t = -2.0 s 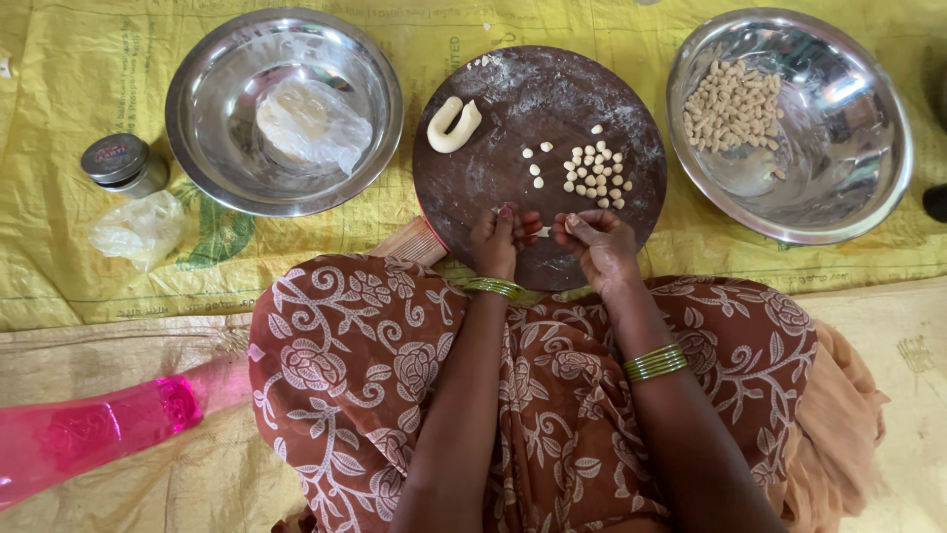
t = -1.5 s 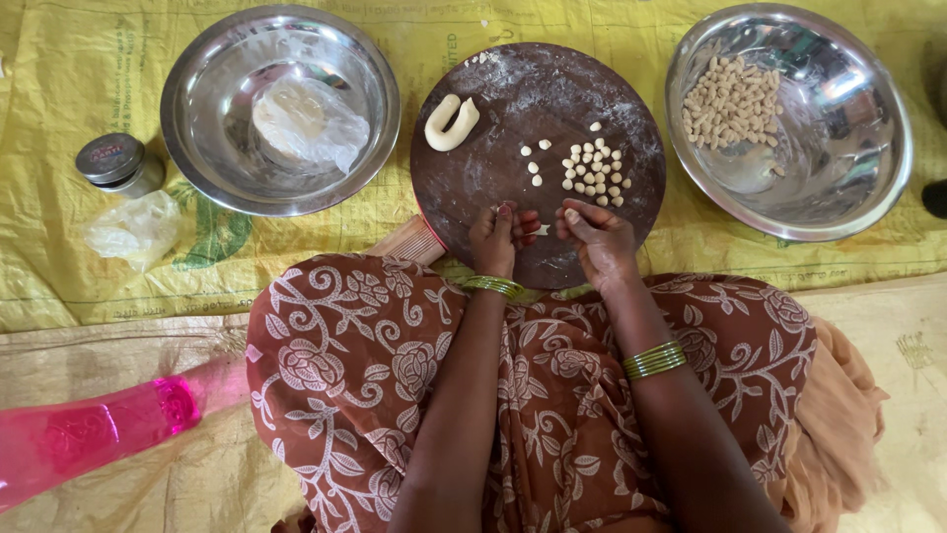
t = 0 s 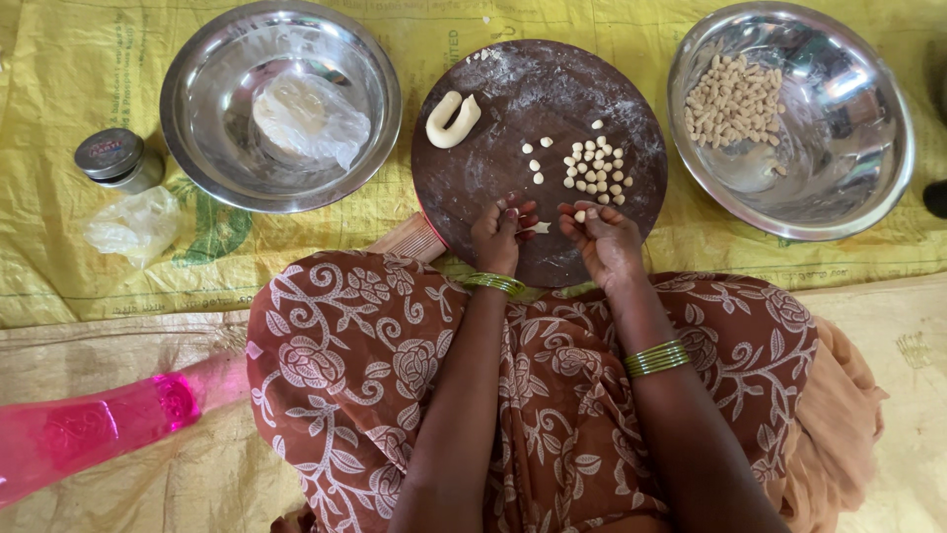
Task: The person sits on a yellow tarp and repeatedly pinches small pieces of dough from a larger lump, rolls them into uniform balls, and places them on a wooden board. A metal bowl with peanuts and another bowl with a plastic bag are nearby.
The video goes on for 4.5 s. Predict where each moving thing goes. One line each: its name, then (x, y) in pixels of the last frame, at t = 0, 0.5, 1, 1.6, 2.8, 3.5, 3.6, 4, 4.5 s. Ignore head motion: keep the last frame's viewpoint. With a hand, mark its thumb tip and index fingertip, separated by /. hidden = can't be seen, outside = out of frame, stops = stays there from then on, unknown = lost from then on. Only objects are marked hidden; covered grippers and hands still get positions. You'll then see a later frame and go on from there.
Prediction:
tapered dough lump: (539, 228) (539, 228) (539, 228) (530, 223) (514, 228) (506, 241) stops
small dough ball: (580, 216) hidden hidden (523, 196) stops
small dough ball: hidden hidden hidden hidden (539, 237) (550, 227) (552, 226) (555, 220) (564, 217)
left hand: (511, 208)/(518, 196) (513, 202)/(523, 205) (530, 214)/(520, 211) (517, 226)/(521, 207) (524, 229)/(526, 228) (549, 236)/(563, 209) (544, 235)/(552, 208) (541, 233)/(553, 210) (539, 245)/(558, 213)
right hand: (591, 207)/(579, 206) (562, 227)/(563, 243) (589, 205)/(588, 185) (593, 194)/(585, 202) (540, 241)/(546, 241) (561, 220)/(559, 221) (564, 219)/(555, 219) (561, 218)/(559, 215) (560, 223)/(565, 215)

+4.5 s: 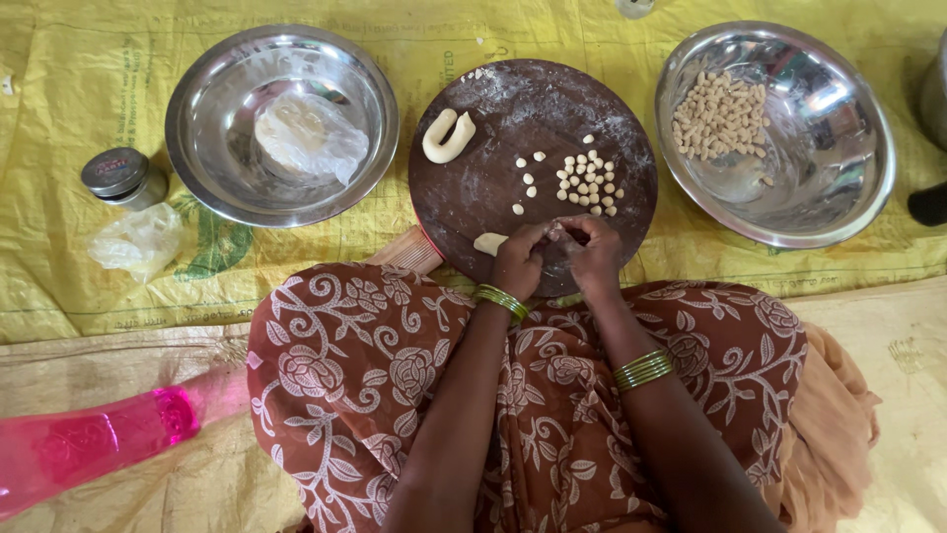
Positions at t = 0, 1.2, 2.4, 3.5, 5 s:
small dough ball: (558, 227) (569, 226) (565, 229) (530, 159) (530, 159)
left hand: (533, 254)/(552, 223) (501, 238)/(509, 213) (502, 239)/(511, 211) (524, 260)/(531, 229) (546, 238)/(544, 214)
right hand: (554, 233)/(558, 225) (574, 223)/(566, 215) (568, 221)/(565, 216) (537, 254)/(537, 244) (560, 227)/(557, 219)

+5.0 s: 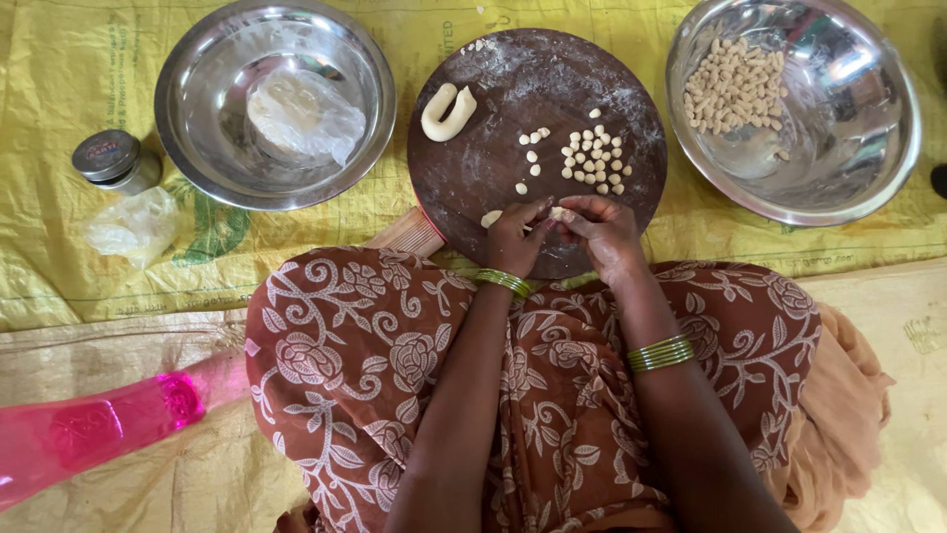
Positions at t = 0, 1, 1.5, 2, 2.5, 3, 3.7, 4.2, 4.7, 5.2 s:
small dough ball: (559, 215) (575, 210) (555, 215) (548, 218) (540, 222) (543, 219) (556, 220) (561, 220) (564, 211) (565, 209)
left hand: (551, 224)/(549, 200) (529, 215)/(534, 206) (546, 221)/(550, 199) (544, 217)/(548, 208) (539, 217)/(542, 217) (504, 203)/(510, 205) (504, 204)/(513, 204) (533, 210)/(538, 201) stops
right hand: (565, 213)/(563, 204) (574, 207)/(572, 197) (556, 212)/(543, 222) (557, 216)/(552, 204) (549, 224)/(553, 205) (553, 218)/(545, 208) (561, 217)/(553, 210) (565, 216)/(562, 207) (570, 211)/(564, 201) (577, 206)/(561, 202)

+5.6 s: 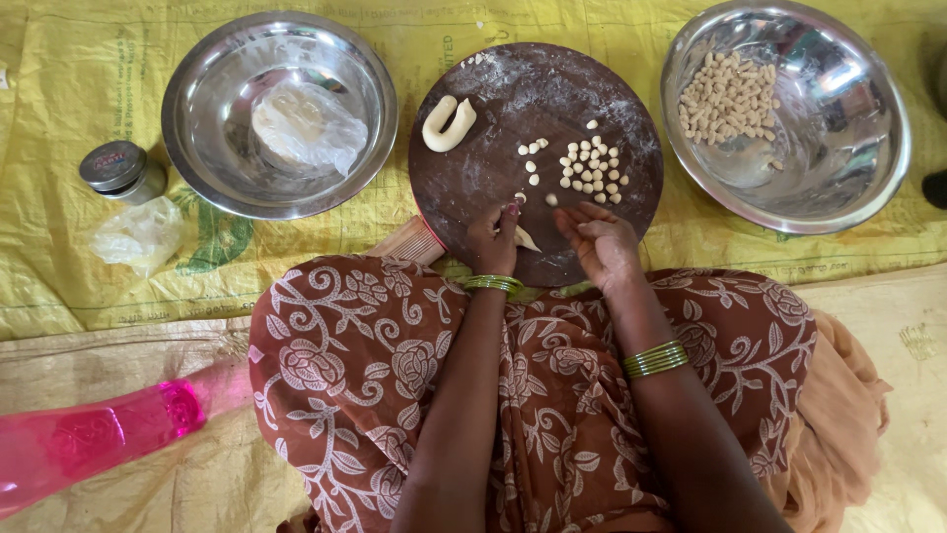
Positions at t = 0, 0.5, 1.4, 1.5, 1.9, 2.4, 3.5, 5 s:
tapered dough lump: (524, 238) (524, 238) (501, 228) (511, 223) (517, 213) (474, 210) stops
small dough ball: (552, 200) (544, 157) stops
small dough ball: hidden hidden hidden hidden hidden (542, 239) hidden (560, 225)
left hand: (513, 207)/(519, 208) (522, 213)/(519, 204) (527, 230)/(512, 255) (530, 229)/(511, 248) (516, 216)/(507, 234) (503, 211)/(503, 207) (521, 216)/(516, 207) (517, 237)/(530, 219)
right hand: (583, 224)/(580, 203) (552, 225)/(547, 219) (542, 250)/(536, 244) (542, 255)/(538, 245) (529, 251)/(534, 260) (545, 232)/(547, 231) (532, 250)/(520, 224) (563, 220)/(555, 217)

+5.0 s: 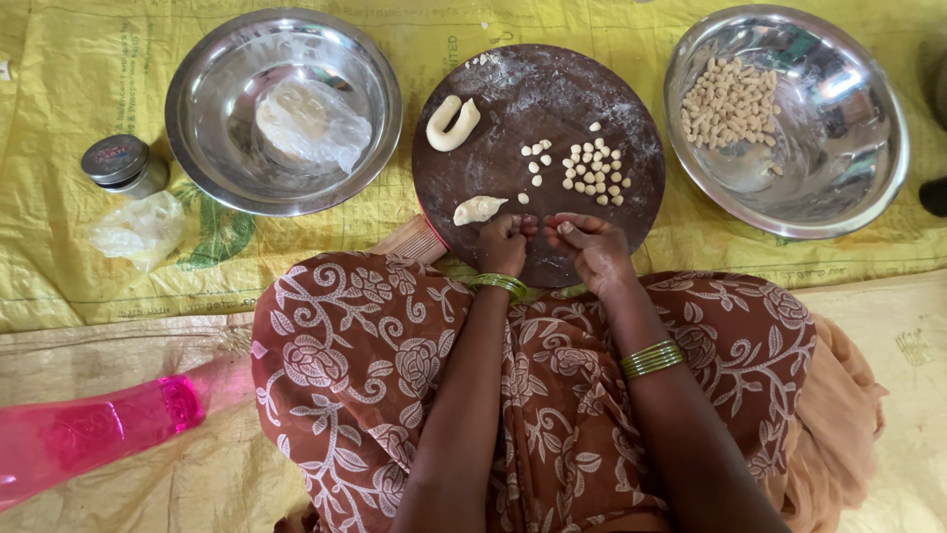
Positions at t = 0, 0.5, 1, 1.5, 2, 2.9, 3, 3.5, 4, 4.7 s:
small dough ball: (562, 227) (563, 222) (562, 221) (571, 222) (573, 217) hidden hidden hidden (594, 221) (541, 236)
left hand: (519, 238)/(532, 220) (525, 235)/(535, 211) (526, 234)/(536, 212) (526, 234)/(536, 212) (526, 233)/(535, 212) (500, 198)/(548, 195) (508, 203)/(548, 193) (463, 224)/(501, 195) (497, 220)/(494, 187) (529, 230)/(519, 219)
right hand: (566, 221)/(558, 219) (569, 222)/(563, 212) (569, 220)/(563, 211) (571, 217)/(565, 211) (575, 212)/(572, 212) (525, 231)/(516, 200) (495, 274)/(502, 216) (514, 258)/(508, 220) (604, 219)/(590, 202) (562, 236)/(555, 225)

